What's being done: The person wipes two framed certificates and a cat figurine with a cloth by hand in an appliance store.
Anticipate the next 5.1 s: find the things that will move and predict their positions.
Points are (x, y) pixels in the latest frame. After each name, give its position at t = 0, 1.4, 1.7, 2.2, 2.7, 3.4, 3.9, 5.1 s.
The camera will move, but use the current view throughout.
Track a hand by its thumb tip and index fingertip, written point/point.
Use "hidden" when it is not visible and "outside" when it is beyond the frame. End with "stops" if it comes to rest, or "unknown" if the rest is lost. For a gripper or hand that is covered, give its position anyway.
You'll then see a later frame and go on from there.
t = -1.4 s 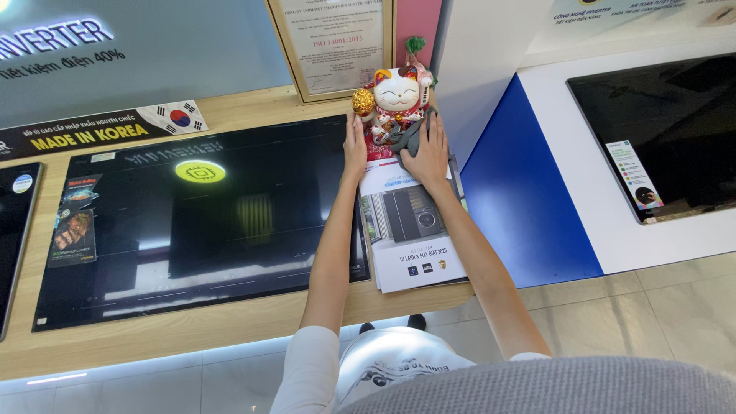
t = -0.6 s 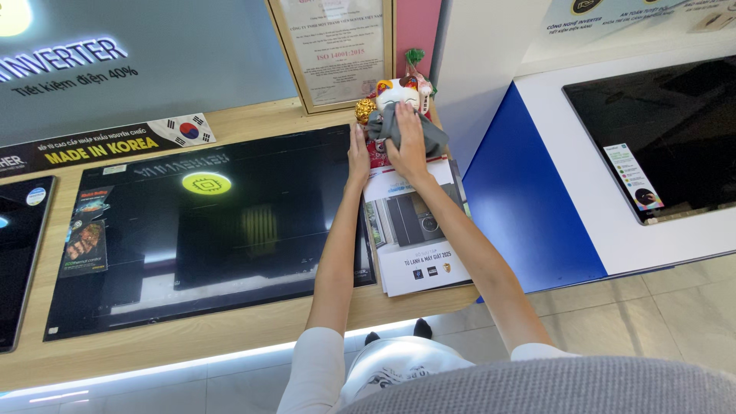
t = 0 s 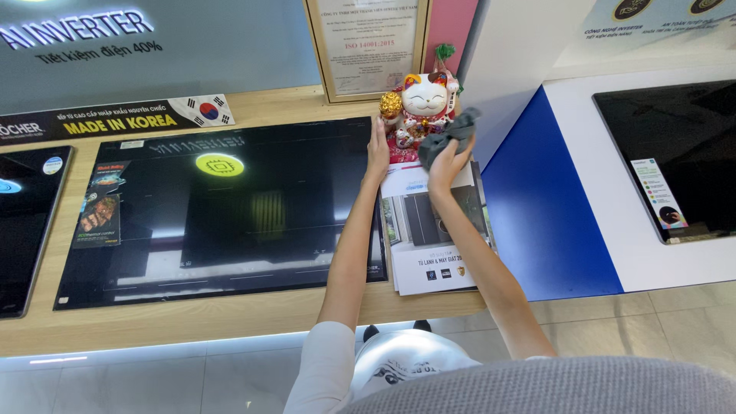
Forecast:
gray cleaning cloth: (446, 139) (434, 117) (447, 117) (443, 123) (418, 133) (409, 129) (431, 118) (433, 147)
left hand: (379, 124)/(378, 114) (385, 130)/(381, 112) (384, 123)/(382, 113) (383, 122)/(382, 111) (402, 140)/(396, 120) (395, 135)/(387, 115) (395, 128)/(380, 111) (397, 124)/(384, 110)
right hand: (452, 136)/(470, 120) (409, 139)/(408, 106) (451, 118)/(458, 101) (433, 128)/(451, 101) (392, 144)/(398, 112) (380, 148)/(381, 112) (416, 125)/(435, 94) (437, 155)/(453, 128)

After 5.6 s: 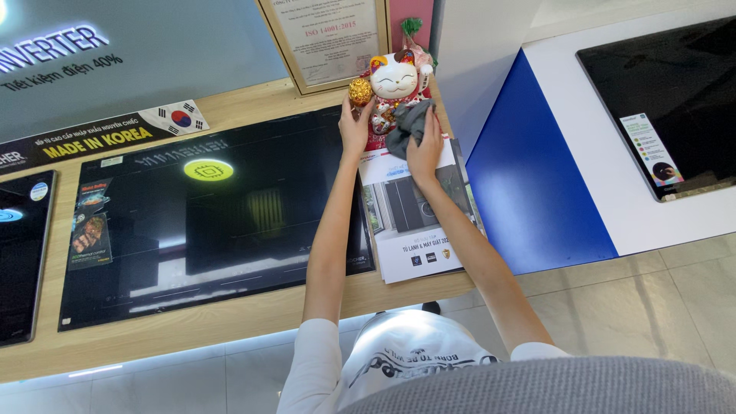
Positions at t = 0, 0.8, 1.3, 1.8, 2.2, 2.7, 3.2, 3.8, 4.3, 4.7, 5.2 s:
gray cleaning cloth: (408, 128) (403, 130) (401, 133) (409, 123) (407, 128) (397, 124) (401, 125) (403, 128) (403, 128) (403, 127) (394, 90)
left hand: (371, 102)/(355, 88) (364, 114)/(351, 100) (364, 117)/(350, 101) (364, 117)/(347, 102) (365, 118)/(347, 102) (370, 123)/(348, 101) (365, 116)/(348, 101) stops
right hand: (418, 135)/(437, 108) (398, 151)/(397, 115) (395, 155)/(382, 127) (413, 134)/(434, 105) (408, 138)/(418, 113) (394, 135)/(396, 101) (395, 143)/(396, 113) (393, 150)/(385, 120) (395, 149)/(390, 115) (394, 152)/(387, 119) (389, 104)/(392, 68)

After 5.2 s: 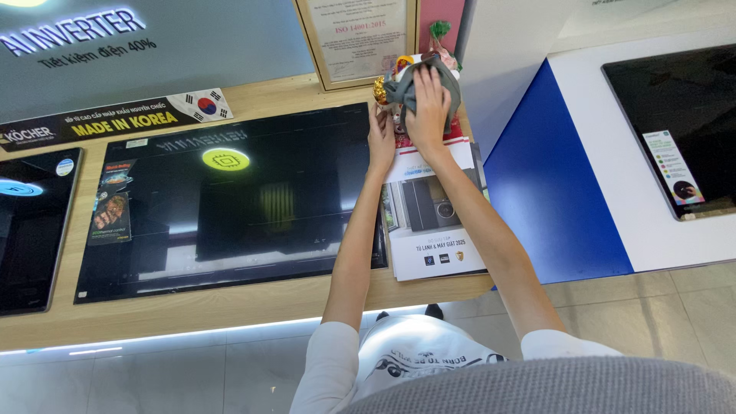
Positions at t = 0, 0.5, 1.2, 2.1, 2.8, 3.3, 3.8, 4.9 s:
gray cleaning cloth: (422, 92) (418, 100) (434, 119) (425, 133) (443, 128) (416, 133) (412, 132) (382, 129)
left hand: (389, 118)/(375, 102) (392, 118)/(378, 101) (394, 118)/(379, 101) (385, 113)/(380, 101) (385, 114)/(377, 100) (378, 110)/(381, 103) (350, 138)/(354, 131) (343, 104)/(343, 101)
right hand: (415, 106)/(422, 70) (409, 117)/(402, 91) (438, 123)/(443, 97) (421, 158)/(399, 131) (451, 141)/(446, 110) (401, 149)/(399, 127) (398, 146)/(394, 123) (388, 131)/(388, 117)

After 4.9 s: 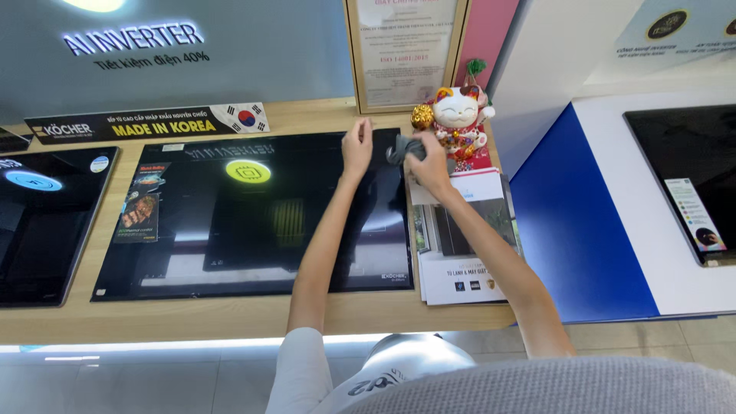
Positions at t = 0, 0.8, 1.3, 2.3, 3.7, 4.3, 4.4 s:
gray cleaning cloth: (406, 149) (443, 69) (440, 68) (398, 49) (487, 267) (443, 252) (431, 254)
gold-framed certificate: (406, 44) (406, 46) (400, 44) (339, 35) (406, 292) (438, 274) (437, 263)
left hand: (369, 122)/(369, 120) (369, 52)/(339, 32) (353, 54)/(334, 30) (274, 44)/(244, 24) (331, 248)/(330, 229) (370, 241)/(369, 230) (369, 231)/(380, 232)
right hand: (412, 152)/(413, 139) (453, 29)/(469, 7) (452, 32)/(466, 4) (402, 11)/outside (490, 228)/(476, 217) (423, 255)/(424, 225) (402, 276)/(404, 242)

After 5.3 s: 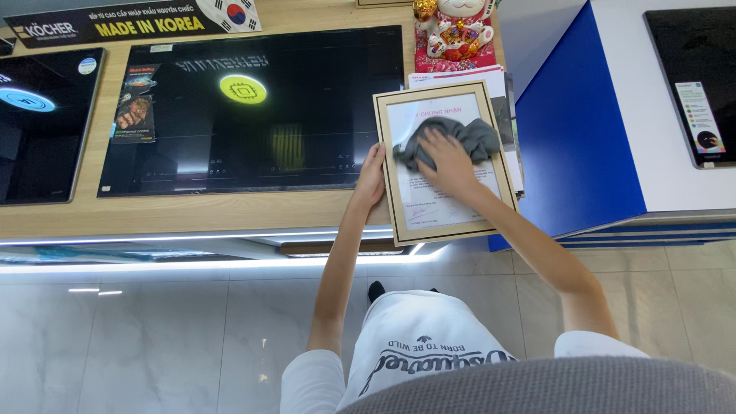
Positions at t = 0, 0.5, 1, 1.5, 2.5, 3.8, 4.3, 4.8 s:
gray cleaning cloth: (449, 143) (424, 127) (475, 116) (492, 196) (426, 148) (443, 196) (424, 125) (442, 205)
left hand: (382, 147)/(391, 143) (368, 139)/(394, 137) (387, 142)/(393, 138) stops
right hand: (419, 164)/(421, 138) (392, 141)/(391, 112) (452, 125)/(462, 101) (469, 207)/(478, 177) (395, 164)/(399, 132) (413, 213)/(412, 183) (395, 135)/(398, 109) (415, 234)/(409, 202)

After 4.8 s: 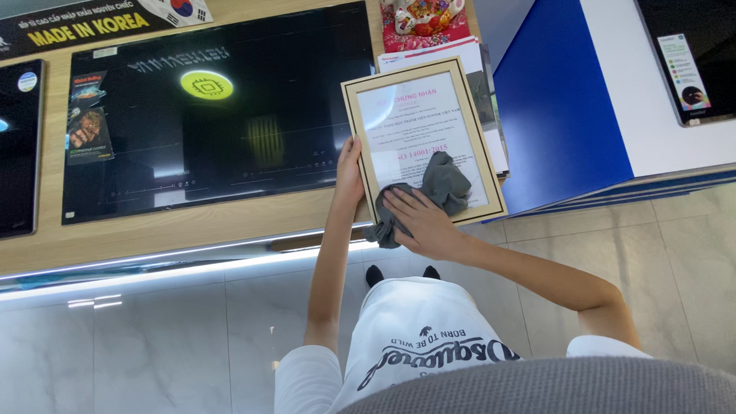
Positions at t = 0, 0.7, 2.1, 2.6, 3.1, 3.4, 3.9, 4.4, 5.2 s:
gray cleaning cloth: (421, 200) (408, 129) (466, 212) (453, 144) (469, 162) (529, 139) (584, 173) (465, 107) (439, 138)
right hand: (396, 232)/(387, 201) (381, 129)/(382, 97) (448, 216)/(457, 184) (423, 121)/(434, 91) (457, 124)/(461, 128) (571, 91)/(549, 96) (592, 121)/(590, 138) (490, 69)/(485, 77) (409, 160)/(421, 118)

